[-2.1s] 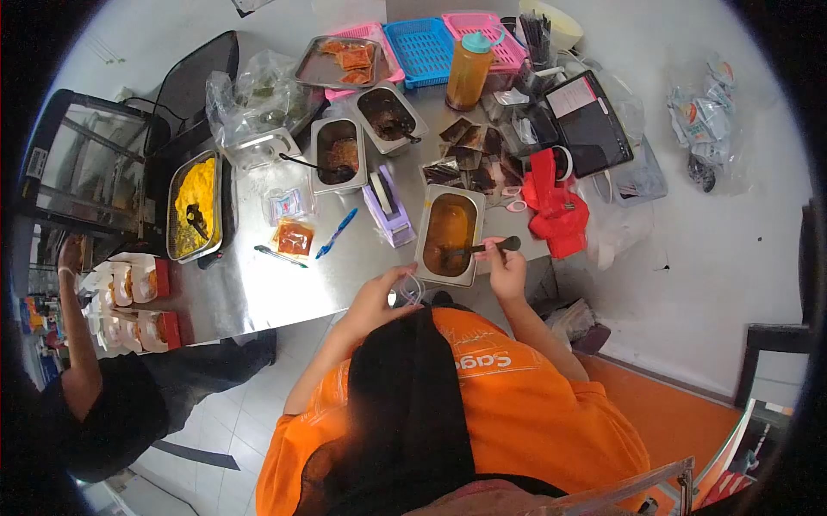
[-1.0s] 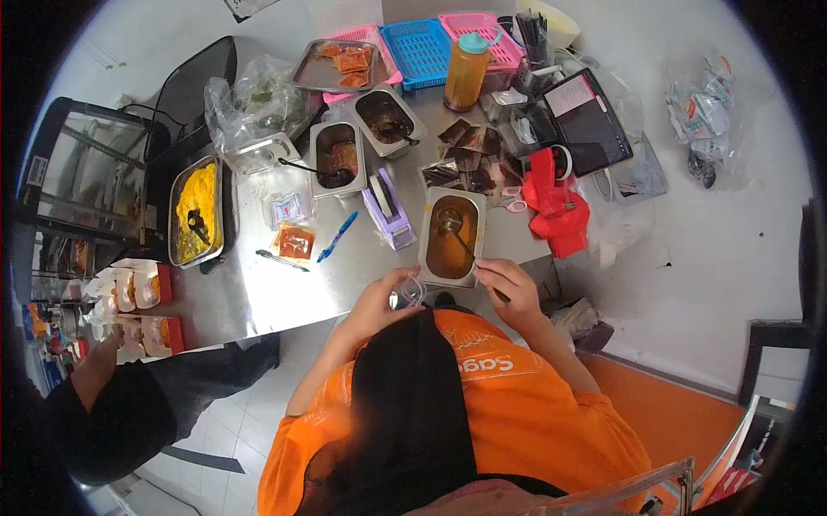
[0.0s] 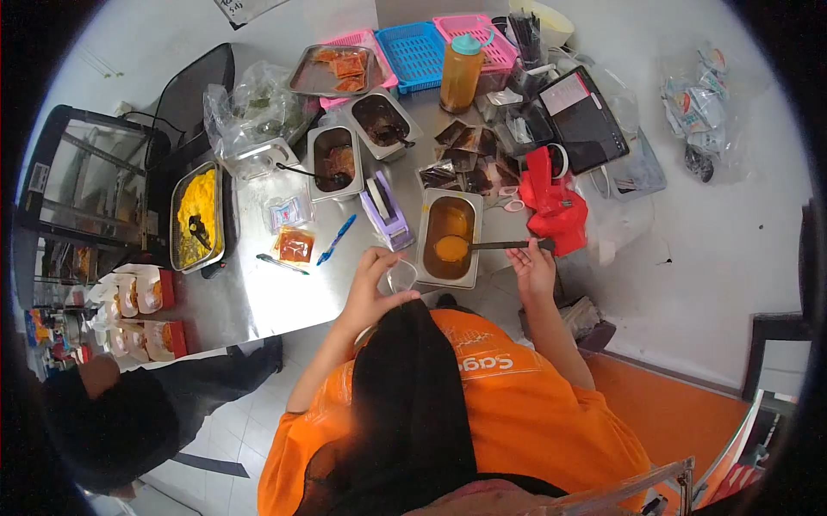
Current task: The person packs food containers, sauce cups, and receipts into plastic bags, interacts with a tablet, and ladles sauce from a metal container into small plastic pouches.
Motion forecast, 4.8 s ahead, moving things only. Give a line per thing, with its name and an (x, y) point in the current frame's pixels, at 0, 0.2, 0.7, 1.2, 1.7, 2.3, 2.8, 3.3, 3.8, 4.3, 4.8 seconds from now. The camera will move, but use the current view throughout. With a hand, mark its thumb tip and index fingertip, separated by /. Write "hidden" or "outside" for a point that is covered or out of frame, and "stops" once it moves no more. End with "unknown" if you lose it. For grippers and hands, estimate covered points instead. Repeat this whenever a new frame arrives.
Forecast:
dark long-handled ladle: (491, 245) (502, 240) (536, 241) (512, 291) (519, 291) (510, 245) (498, 256) (483, 268) (464, 283) stops
small clear sauce pouch: (399, 277) (407, 270) (448, 243) (451, 245) (452, 249) (439, 255) (420, 269) (416, 278) (369, 288) (317, 304) (299, 294)
left hand: (415, 295)/(405, 258) (424, 287)/(412, 249) (461, 261)/(445, 226) (457, 253)/(450, 226) (465, 258)/(449, 225) (457, 270)/(440, 234) (434, 267)/(419, 238) (405, 267)/(409, 269) (377, 291)/(378, 291) (314, 291)/(318, 295) (314, 212)/(304, 202)
right hand: (534, 239)/(527, 241) (549, 237)/(540, 236) (595, 253)/(585, 242) (539, 336)/(546, 326) (546, 324)/(552, 319) (543, 247)/(537, 240) (453, 269)/(450, 259) (432, 267)/(423, 263) (385, 287)/(386, 283) (366, 289)/(398, 293) (389, 302)/(401, 296)

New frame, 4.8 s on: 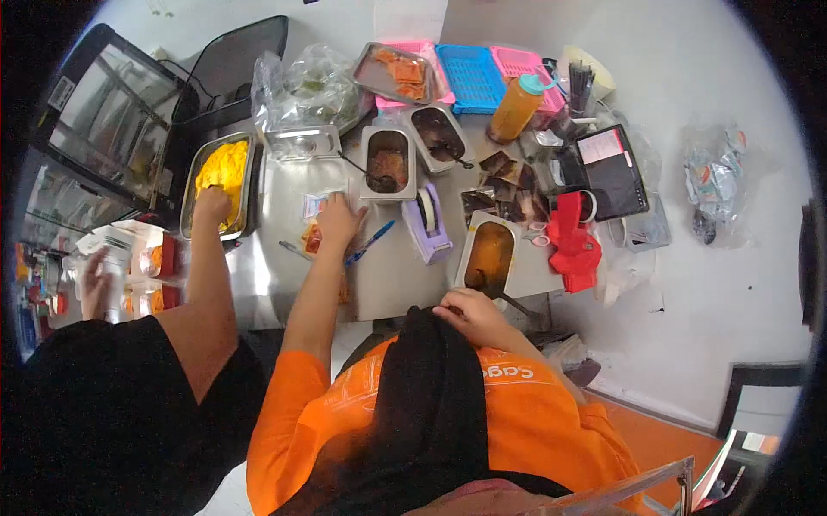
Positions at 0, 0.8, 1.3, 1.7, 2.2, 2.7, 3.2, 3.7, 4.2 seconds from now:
small clear sauce pouch: hidden hidden hidden (341, 196) (379, 227) (457, 280) (487, 281) (474, 279) (461, 284)
left hand: (354, 210)/(345, 197) (336, 199)/(331, 193) (343, 201)/(339, 202) (340, 198)/(332, 203) (367, 227)/(368, 228) (430, 271)/(422, 265) (474, 307)/(471, 300) (464, 297)/(457, 298) (469, 302)/(472, 263)
right hand: (437, 313)/(447, 308) (452, 323)/(459, 318) (454, 325)/(461, 320) (458, 326)/(465, 322) (471, 306)/(467, 293) (481, 293)/(481, 290) (476, 308)/(479, 300) (487, 300)/(488, 291) (547, 285)/(549, 264)

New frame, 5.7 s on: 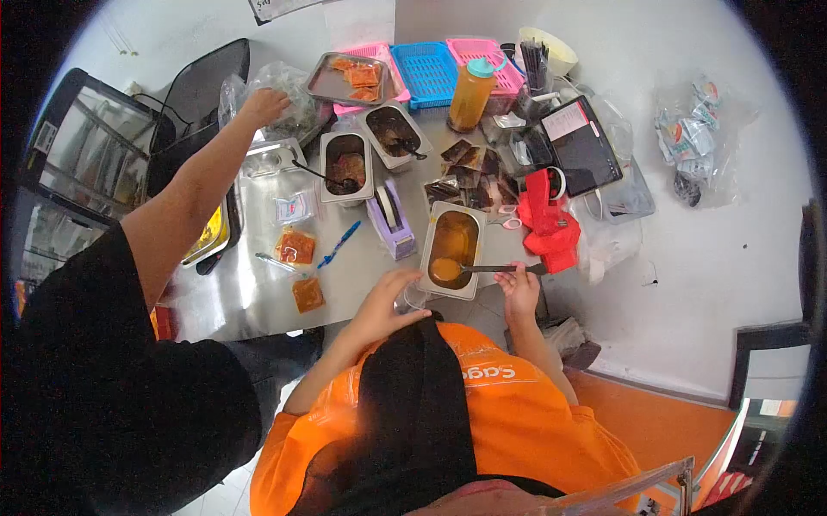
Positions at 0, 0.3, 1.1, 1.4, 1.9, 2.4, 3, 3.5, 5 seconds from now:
dark long-handled ladle: (488, 268) (496, 260) (539, 255) (541, 281) (516, 277) (482, 261) (489, 260) (506, 283) hidden
small clear sauce pouch: (412, 298) (404, 283) (447, 257) (458, 248) (457, 246) (405, 249) (396, 253) (427, 255) (432, 273)
left hand: (426, 313)/(420, 272) (420, 304)/(410, 259) (465, 271)/(450, 234) (472, 265)/(459, 230) (474, 263)/(458, 224) (421, 265)/(396, 233) (410, 266)/(387, 237) (441, 271)/(421, 235) (423, 278)/(423, 276)
right hand: (523, 264)/(513, 264) (534, 263)/(524, 261) (584, 270)/(572, 258) (572, 309)/(567, 298) (546, 321)/(549, 308) (495, 258)/(489, 258) (521, 253)/(511, 254) (538, 302)/(533, 294) (449, 271)/(451, 257)

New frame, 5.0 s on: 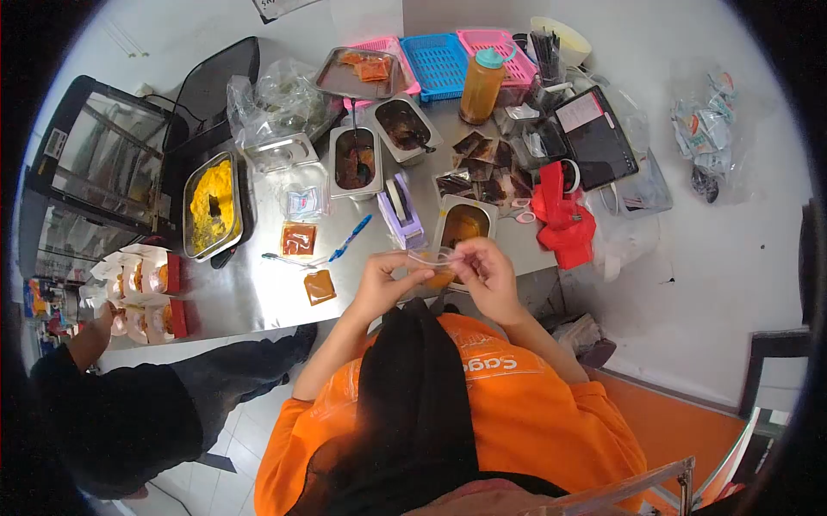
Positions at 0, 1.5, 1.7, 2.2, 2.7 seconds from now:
dark long-handled ladle: hidden (452, 278) (452, 278) (509, 222) (466, 130)
steel pan of orange sauce: (464, 232) (464, 232) (464, 232) (502, 176) (449, 111)
small clear sauce pouch: (437, 268) (292, 274) (307, 281) (317, 284) (320, 281)
left hand: (428, 274)/(428, 271) (280, 274)/(285, 280) (290, 274)/(295, 279) (308, 278)/(304, 275) (312, 282)/(309, 282)
right hand: (454, 267)/(455, 253) (481, 266)/(489, 256) (471, 284)/(480, 278) (514, 215)/(513, 213) (472, 124)/(469, 126)

